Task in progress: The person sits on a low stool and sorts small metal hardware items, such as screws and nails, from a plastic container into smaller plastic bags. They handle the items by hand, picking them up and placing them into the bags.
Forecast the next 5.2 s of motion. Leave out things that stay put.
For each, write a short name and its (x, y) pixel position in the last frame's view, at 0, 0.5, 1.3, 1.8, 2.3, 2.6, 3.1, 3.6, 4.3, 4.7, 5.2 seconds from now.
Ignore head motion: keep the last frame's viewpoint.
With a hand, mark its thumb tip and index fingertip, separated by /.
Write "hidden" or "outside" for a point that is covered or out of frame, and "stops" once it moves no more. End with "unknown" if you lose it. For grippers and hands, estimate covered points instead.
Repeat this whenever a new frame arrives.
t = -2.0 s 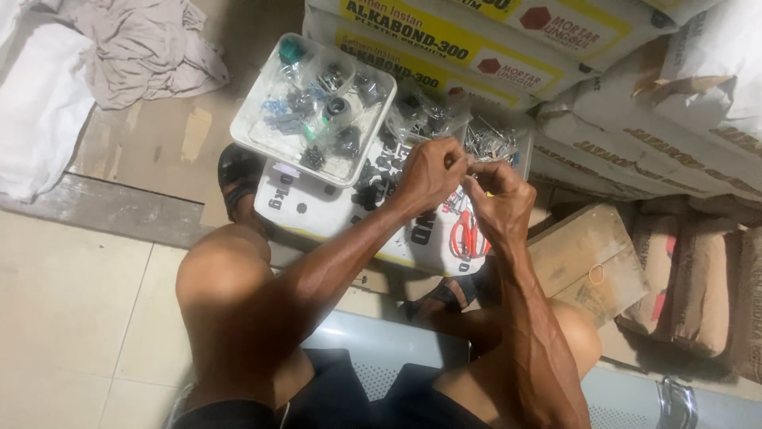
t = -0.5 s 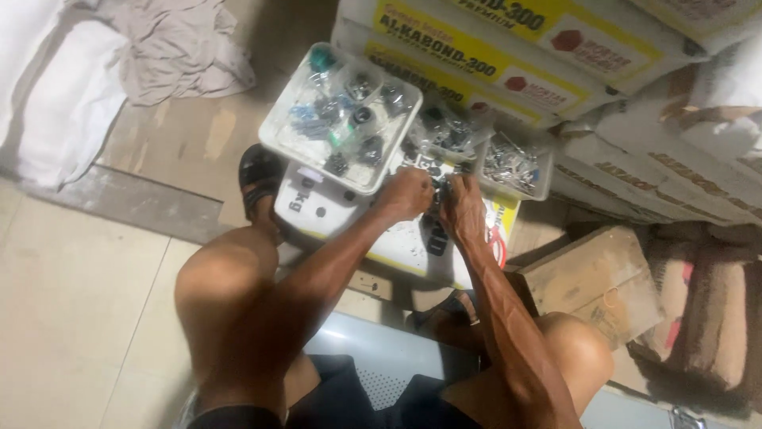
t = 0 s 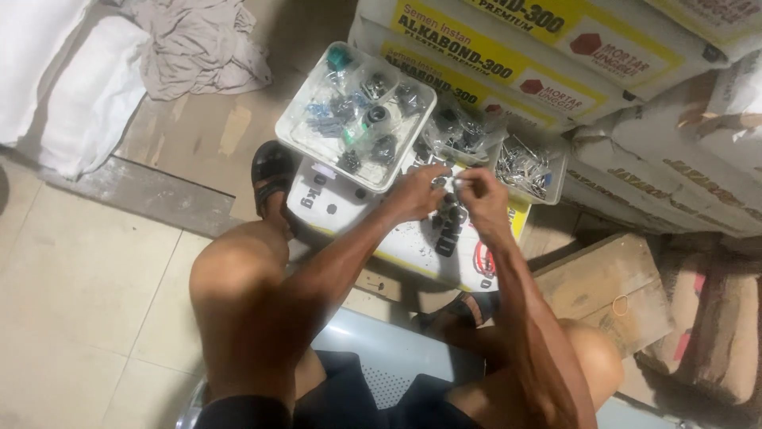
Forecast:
small silver screw: (454, 179) (489, 191) (472, 201) (480, 217) hidden hidden hidden hidden hidden hidden hidden
small silver screw: hidden hidden hidden hidden hidden hidden hidden (490, 199) (489, 211) (507, 190) (479, 210)
left hand: (444, 192)/(450, 177) (467, 187)/(466, 194) (472, 191)/(471, 193) (448, 197)/(449, 192) (463, 144)/(473, 144) (462, 177)/(453, 175) (469, 178)/(466, 181) (478, 210)/(494, 196) (478, 214)/(480, 219) (497, 194)/(495, 190) (470, 202)/(464, 206)
right hand: (456, 187)/(457, 177) (498, 197)/(497, 190) (475, 209)/(480, 201) (480, 221)/(484, 219) (478, 212)/(481, 206) (462, 194)/(466, 191) (461, 188)/(471, 175) (496, 211)/(497, 197) (496, 214)/(496, 211) (512, 198)/(512, 187) (486, 217)/(483, 211)

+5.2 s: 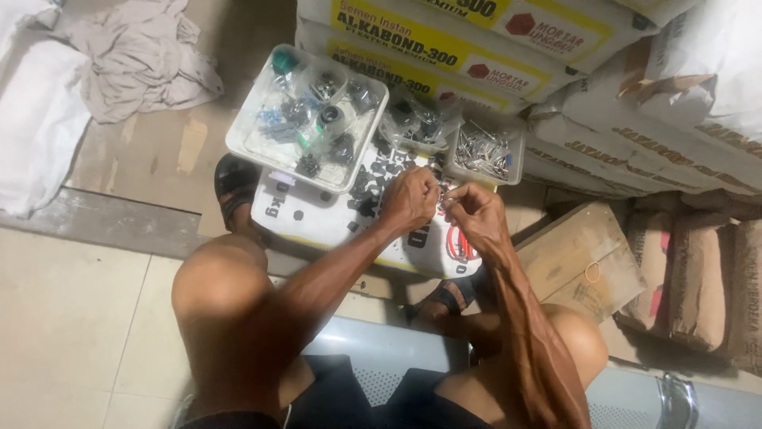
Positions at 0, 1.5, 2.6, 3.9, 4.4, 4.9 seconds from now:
small silver screw: hidden (427, 164) (471, 171) (439, 191) (440, 211) hidden
left hand: (434, 190)/(429, 195) (432, 150)/(437, 147) (452, 181)/(448, 187) (436, 185)/(437, 185) (410, 190)/(410, 192) (411, 180)/(412, 191)
right hand: (450, 203)/(447, 197) (416, 189)/(421, 192) (476, 174)/(472, 172) (443, 191)/(444, 189) (437, 215)/(440, 213) (444, 209)/(453, 209)

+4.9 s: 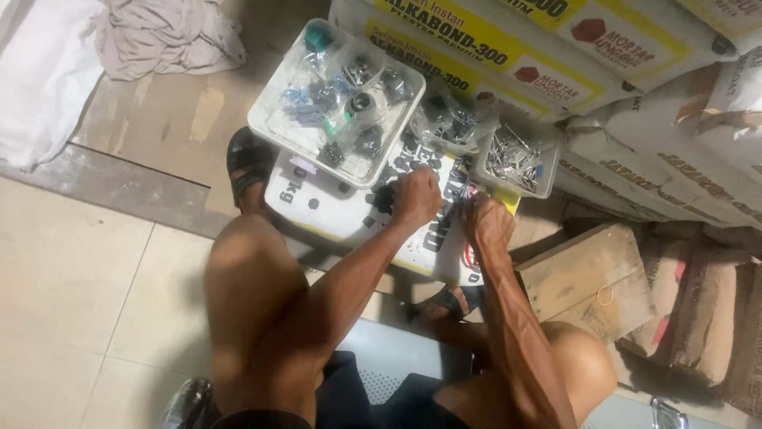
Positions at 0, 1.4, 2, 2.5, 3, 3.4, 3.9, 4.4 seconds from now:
left hand: (435, 181)/(434, 192) (453, 206)/(464, 203) (448, 201)/(449, 206) (458, 196)/(455, 192) (433, 192)/(433, 187) (432, 193)/(433, 188) (420, 189)/(420, 186) (430, 198)/(432, 200)
right hand: (464, 214)/(472, 215) (481, 204)/(481, 194) (475, 211)/(473, 200) (466, 210)/(467, 193) (470, 207)/(472, 196) (451, 178)/(448, 165) (455, 200)/(456, 198) (475, 207)/(476, 188)

